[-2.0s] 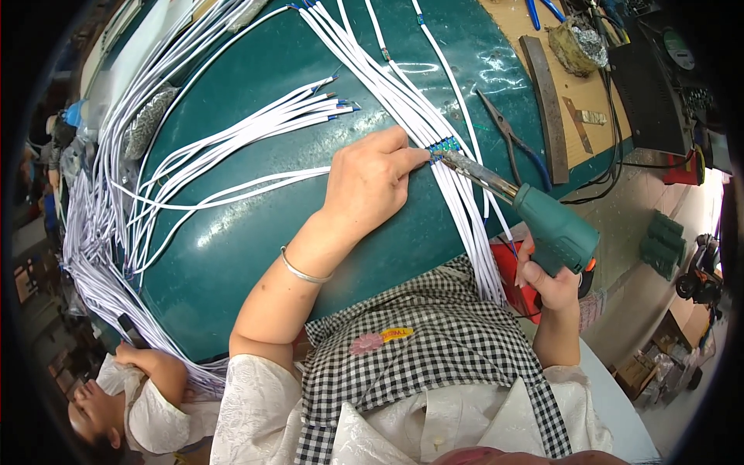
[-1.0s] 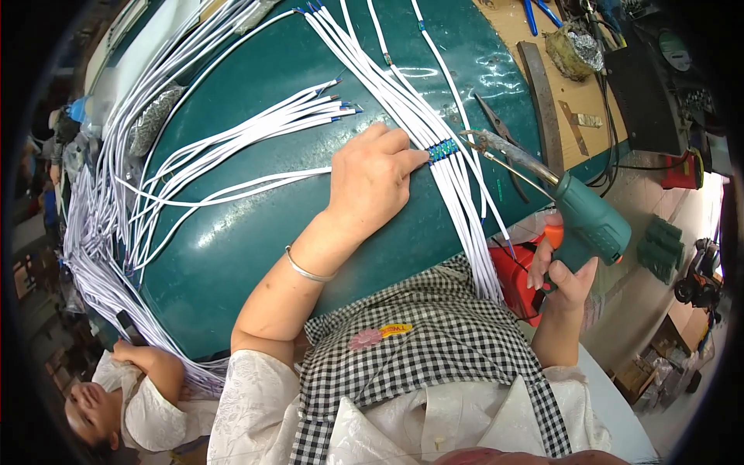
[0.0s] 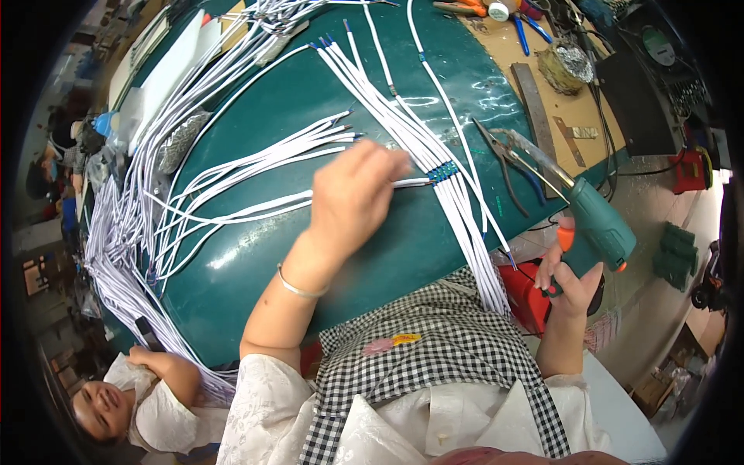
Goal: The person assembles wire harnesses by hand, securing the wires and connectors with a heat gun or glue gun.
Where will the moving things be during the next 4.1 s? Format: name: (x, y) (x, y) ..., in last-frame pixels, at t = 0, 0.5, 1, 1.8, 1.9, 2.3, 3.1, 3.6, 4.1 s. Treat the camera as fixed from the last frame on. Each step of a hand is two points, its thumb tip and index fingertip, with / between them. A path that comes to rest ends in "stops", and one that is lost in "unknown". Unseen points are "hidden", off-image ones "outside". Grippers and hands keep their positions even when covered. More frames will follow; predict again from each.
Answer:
green soldering gun: (593, 212) (524, 198) (556, 198) (551, 231) (550, 231) (546, 230) (548, 223) (582, 210) (591, 212)
single white cable: hidden (322, 227) (293, 217) (286, 200) (286, 199) (289, 200) (294, 199) (295, 200) (273, 203)
left hand: (398, 169)/(402, 160) (456, 265)/(475, 254) (425, 223)/(445, 211) (416, 186)/(429, 182) (416, 188)/(429, 181) (415, 188)/(430, 181) (419, 189)/(430, 180) (422, 187)/(431, 180) (417, 182)/(421, 171)
right hand: (558, 262)/(570, 214) (488, 261)/(499, 207) (513, 248)/(528, 197) (526, 283)/(538, 236) (526, 283)/(538, 238) (521, 278)/(532, 245) (525, 272)/(533, 236) (554, 270)/(562, 217) (562, 268)/(567, 219)

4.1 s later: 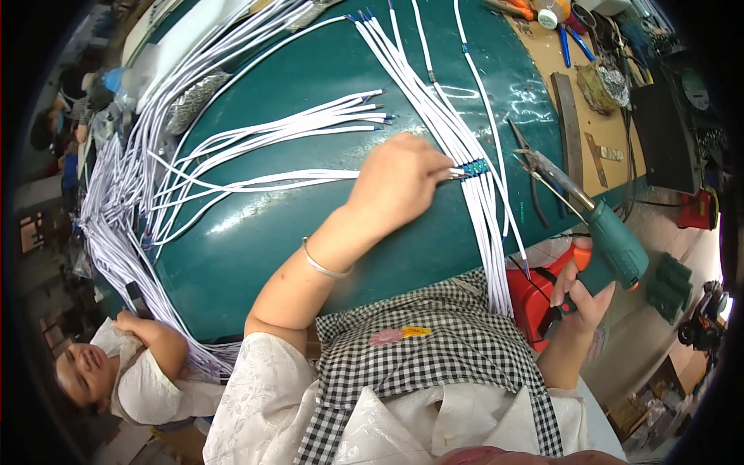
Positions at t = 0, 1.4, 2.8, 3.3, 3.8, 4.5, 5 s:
green soldering gun: (608, 232) (541, 203) (568, 240) (566, 241) (564, 239) (586, 234) (620, 236)
single white cable: hidden (352, 198) (306, 167) (310, 166) (315, 164) (316, 163) (291, 167)
left hand: (442, 173)/(448, 162) (474, 284)/(501, 271) (444, 173)/(461, 168) (445, 171)/(464, 169) (446, 169)/(465, 165) (448, 170)/(464, 167) (436, 163)/(443, 157)
right hand: (574, 282)/(583, 234) (497, 257)/(513, 211) (535, 286)/(550, 250) (533, 283)/(550, 250) (533, 284)/(546, 254) (554, 283)/(568, 235) (580, 280)/(600, 236)

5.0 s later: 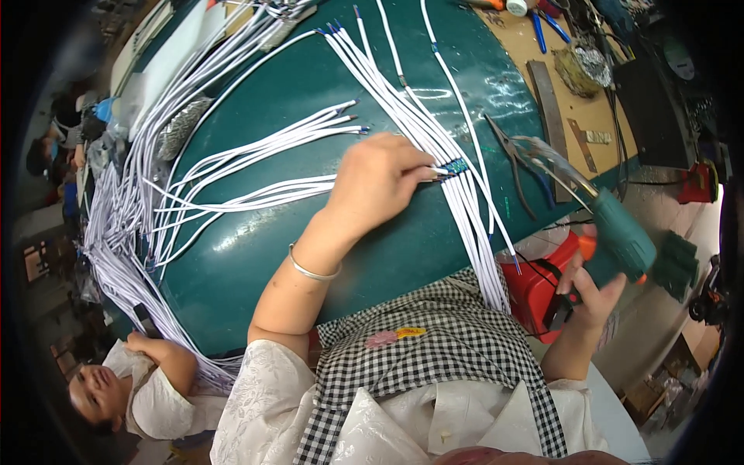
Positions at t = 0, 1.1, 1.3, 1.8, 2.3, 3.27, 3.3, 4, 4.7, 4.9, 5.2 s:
green soldering gun: (614, 223) (542, 199) (538, 199) (588, 223) (568, 236) (563, 229) (563, 229) (570, 221) (600, 215) stops
single white cable: hidden (336, 214) (339, 214) (291, 164) (295, 167) (300, 172) (300, 173) (298, 175) (299, 175) (294, 174) (278, 171)
left hand: (418, 167)/(425, 160) (465, 283)/(488, 268) (470, 293)/(485, 285) (425, 172)/(446, 168) (436, 171)/(450, 167) (439, 170)/(452, 165) (438, 172)/(451, 167) (441, 170)/(450, 164) stops
right hand: (575, 272)/(594, 224) (502, 260)/(512, 209) (497, 255)/(514, 204) (551, 269)/(571, 222) (538, 283)/(555, 238) (535, 274)/(548, 240) (535, 275)/(548, 240) (543, 275)/(558, 226) (566, 269)/(573, 221) (567, 268)/(573, 220) (574, 265)/(578, 218)

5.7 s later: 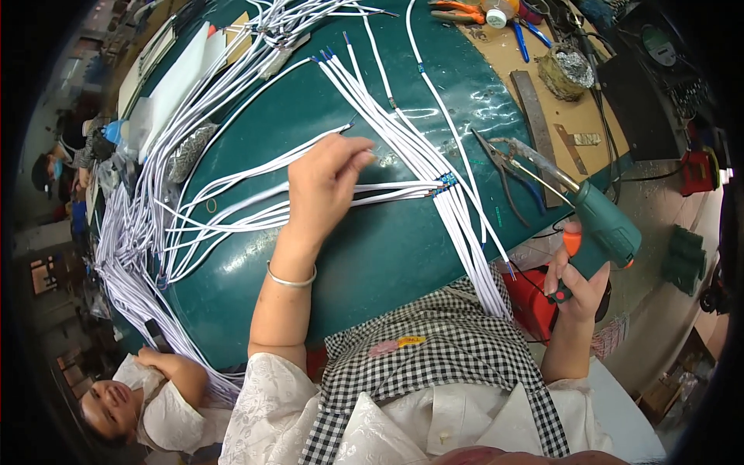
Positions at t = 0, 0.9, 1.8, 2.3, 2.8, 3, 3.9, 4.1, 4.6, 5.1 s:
green soldering gun: (599, 215) (533, 196) (576, 200) (578, 235) (566, 237) (563, 237) (554, 240) (551, 244) (566, 235) (559, 237)
single white cable: hidden (321, 239) (286, 201) (290, 200) (292, 200) (293, 200) (298, 195) stops
left hand: (369, 159)/(368, 148) (464, 264)/(472, 255) (431, 185)/(446, 177) (423, 187)/(440, 178) stops
right hand: (565, 267)/(570, 223) (491, 248)/(505, 202) (535, 248)/(545, 203) (545, 281)/(562, 231) (535, 282)/(546, 243) (533, 278)/(545, 246) (528, 282)/(538, 251) (524, 285)/(532, 257) (536, 281)/(549, 235) (529, 284)/(540, 248)

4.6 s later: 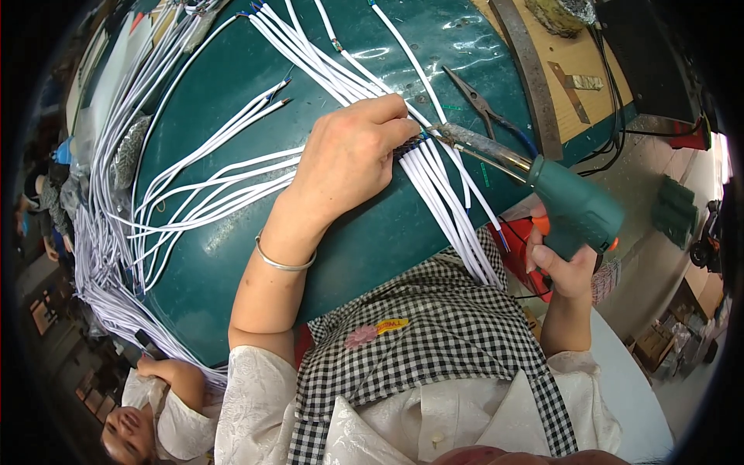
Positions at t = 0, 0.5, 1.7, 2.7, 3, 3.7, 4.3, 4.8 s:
green soldering gun: (565, 194) (556, 195) (641, 165) (579, 91) (582, 91) (584, 87) stops
white cable bundle with circuit board strip: (414, 142) (414, 142) (414, 142) (404, 145) (404, 136) hidden hidden (436, 133)
left hand: (388, 140)/(411, 129) (383, 141)/(413, 128) (388, 132)/(407, 126) (381, 169)/(363, 132) (383, 148)/(362, 128) (126, 158)/(96, 77) (59, 227)/(48, 224) (172, 261)/(152, 227)
right hand: (533, 251)/(546, 195) (523, 251)/(535, 209) (655, 211)/(611, 160) (583, 114)/(581, 112) (578, 130)/(598, 121) (153, 37)/(143, 9) unknown

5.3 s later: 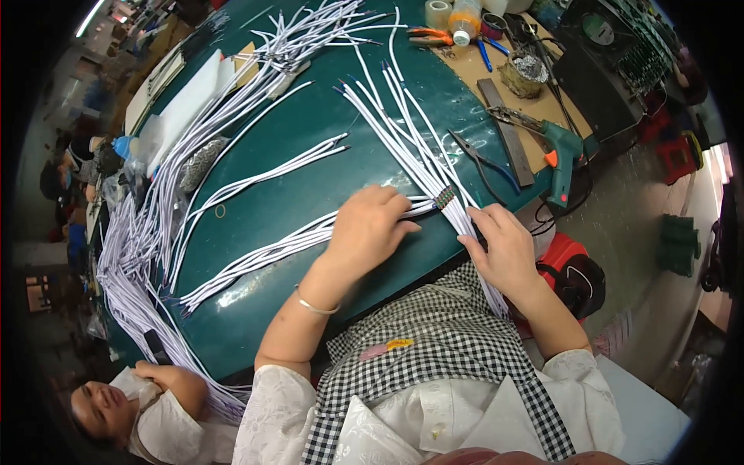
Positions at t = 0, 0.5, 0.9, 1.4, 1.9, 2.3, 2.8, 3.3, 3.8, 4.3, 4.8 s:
white cable bundle with circuit board strip: (445, 198) (438, 207) stops
left hand: (413, 225)/(405, 211) (426, 224)/(422, 216) (430, 219)/(421, 211) (431, 218)/(424, 209) (431, 214)/(432, 205) (430, 212)/(435, 207) (422, 217)/(424, 206) (426, 219)/(422, 215) (428, 219)/(420, 222) (427, 219)/(420, 224) (425, 228)/(423, 221)
right hand: (471, 242)/(475, 213) (446, 220)/(446, 200) (446, 218)/(448, 200) (449, 215)/(446, 191) (451, 213)/(450, 192) (451, 215)/(445, 198) (445, 219)/(447, 203) (447, 219)/(447, 209) (447, 221)/(447, 211) (533, 185)/(540, 166) (559, 171)/(567, 169)

